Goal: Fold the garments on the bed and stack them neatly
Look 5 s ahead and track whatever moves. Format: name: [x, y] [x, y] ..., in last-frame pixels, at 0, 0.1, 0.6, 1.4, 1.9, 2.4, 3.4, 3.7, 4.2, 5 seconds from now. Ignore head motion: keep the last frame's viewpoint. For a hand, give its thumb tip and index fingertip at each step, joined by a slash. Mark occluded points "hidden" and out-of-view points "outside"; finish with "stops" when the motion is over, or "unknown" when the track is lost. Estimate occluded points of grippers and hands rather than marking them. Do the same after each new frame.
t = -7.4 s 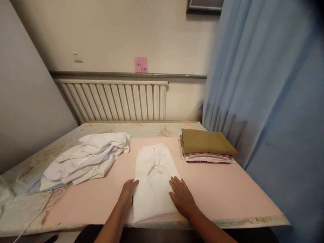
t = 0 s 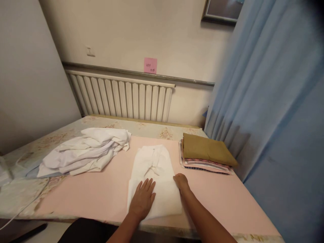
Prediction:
right hand: [172, 176]/[174, 174] [172, 176]/[174, 175] [175, 178]/[174, 180] stops

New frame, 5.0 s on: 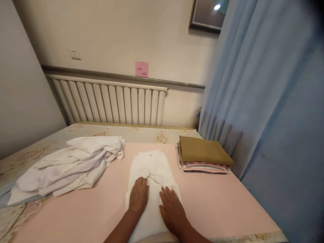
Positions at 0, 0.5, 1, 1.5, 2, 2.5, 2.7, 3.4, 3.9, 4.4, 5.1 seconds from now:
left hand: [145, 185]/[148, 183] [137, 179]/[138, 176] [137, 180]/[138, 175] [137, 182]/[139, 179] [137, 183]/[139, 180] [136, 183]/[139, 181] [137, 183]/[139, 181] [136, 183]/[137, 183] [138, 182]/[140, 179] [138, 181]/[139, 182] [137, 182]/[141, 179]
right hand: [162, 206]/[159, 193] [165, 206]/[159, 193] [165, 205]/[158, 193] [153, 178]/[151, 180] [146, 175]/[145, 175] [150, 168]/[148, 168] [151, 168]/[149, 167] [151, 168]/[149, 166] [144, 174]/[146, 172] [147, 170]/[149, 168] [146, 171]/[148, 170]

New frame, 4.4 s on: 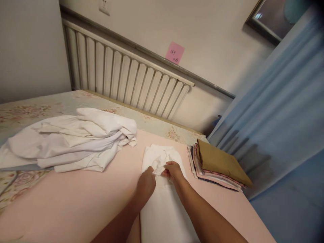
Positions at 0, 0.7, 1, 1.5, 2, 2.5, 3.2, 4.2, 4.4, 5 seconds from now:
left hand: [153, 175]/[154, 176] [153, 176]/[157, 174] [157, 176]/[159, 171] [157, 174]/[159, 173] [150, 172]/[153, 166] [153, 168]/[154, 173] [151, 169]/[152, 174] [155, 171]/[156, 174] stops
right hand: [163, 166]/[166, 164] [163, 167]/[165, 166] [163, 166]/[164, 166] [163, 167]/[163, 169] [161, 170]/[158, 169] [161, 169]/[159, 172] [166, 170]/[167, 173] [161, 171]/[158, 172] [161, 171]/[160, 173] [162, 172]/[162, 174]

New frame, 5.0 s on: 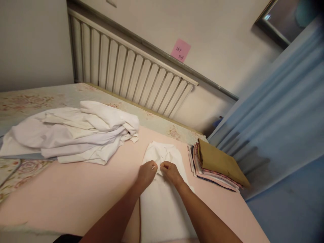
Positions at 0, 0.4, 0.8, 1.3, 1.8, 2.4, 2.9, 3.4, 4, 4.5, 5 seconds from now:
left hand: [154, 167]/[156, 170] [154, 168]/[157, 170] [155, 168]/[157, 169] [152, 167]/[153, 170] [152, 167]/[154, 170] [155, 170]/[156, 172] [155, 172]/[157, 174] [154, 175]/[158, 175] [154, 176]/[158, 176] stops
right hand: [163, 168]/[162, 170] [163, 168]/[162, 170] [163, 168]/[162, 169] [167, 166]/[165, 167] [167, 167]/[166, 169] [169, 166]/[167, 164] [170, 162]/[167, 159] [173, 164]/[168, 160] [168, 159]/[166, 154] [157, 163]/[155, 157] [173, 157]/[172, 151]

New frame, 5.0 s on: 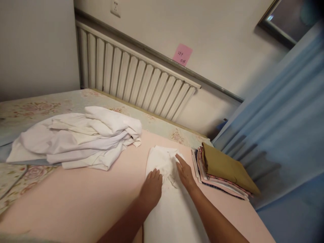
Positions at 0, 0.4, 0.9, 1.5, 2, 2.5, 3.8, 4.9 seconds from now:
left hand: [158, 183]/[162, 176] [158, 183]/[162, 176] [160, 179]/[164, 171] [163, 181]/[166, 181] [162, 181]/[166, 182] [162, 181]/[165, 182] [163, 182]/[168, 179] [159, 185]/[164, 178]
right hand: [177, 163]/[175, 156] [176, 179]/[174, 171] [179, 179]/[179, 170] [174, 176]/[173, 175] [184, 169]/[181, 170] [174, 172]/[171, 169] [170, 176]/[169, 167] [171, 175]/[169, 166]

